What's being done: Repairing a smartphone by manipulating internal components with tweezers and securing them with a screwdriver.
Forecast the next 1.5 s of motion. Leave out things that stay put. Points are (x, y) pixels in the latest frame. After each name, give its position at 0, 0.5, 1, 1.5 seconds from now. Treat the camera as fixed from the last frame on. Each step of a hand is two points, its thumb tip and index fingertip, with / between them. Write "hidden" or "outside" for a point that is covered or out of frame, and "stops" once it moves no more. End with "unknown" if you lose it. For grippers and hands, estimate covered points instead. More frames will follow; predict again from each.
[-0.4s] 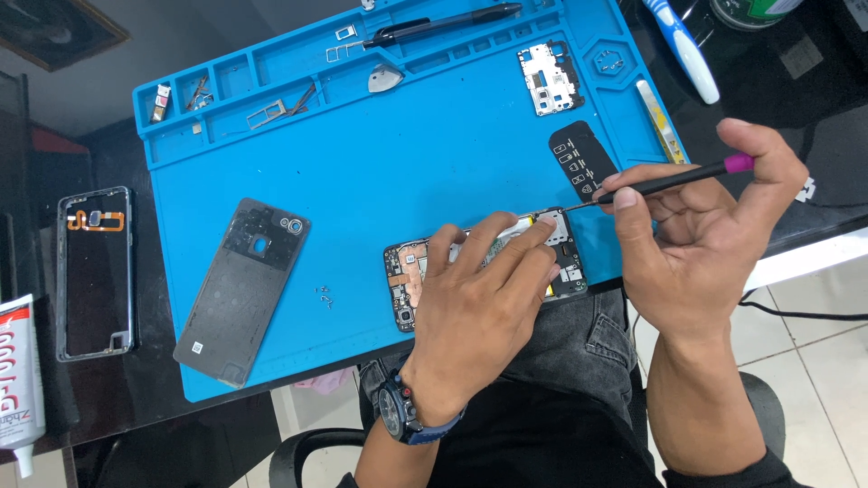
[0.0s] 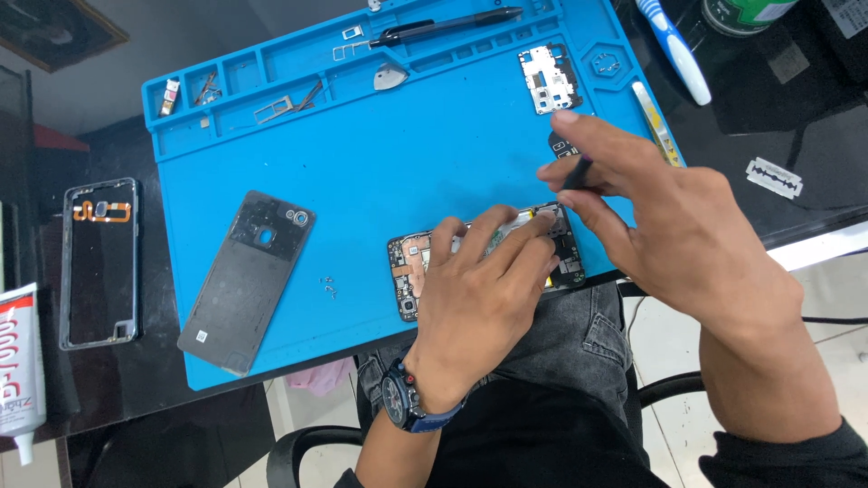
black precision screwdriver with magenta cap: (576, 174) (580, 162) (588, 159) (610, 175)
left hand: (551, 250)/(540, 258) (548, 250)/(539, 257) (551, 257)/(565, 256) (533, 247)/(542, 246)
right hand: (573, 207)/(570, 120) (550, 195)/(605, 120) (558, 179)/(622, 117) (558, 192)/(631, 139)

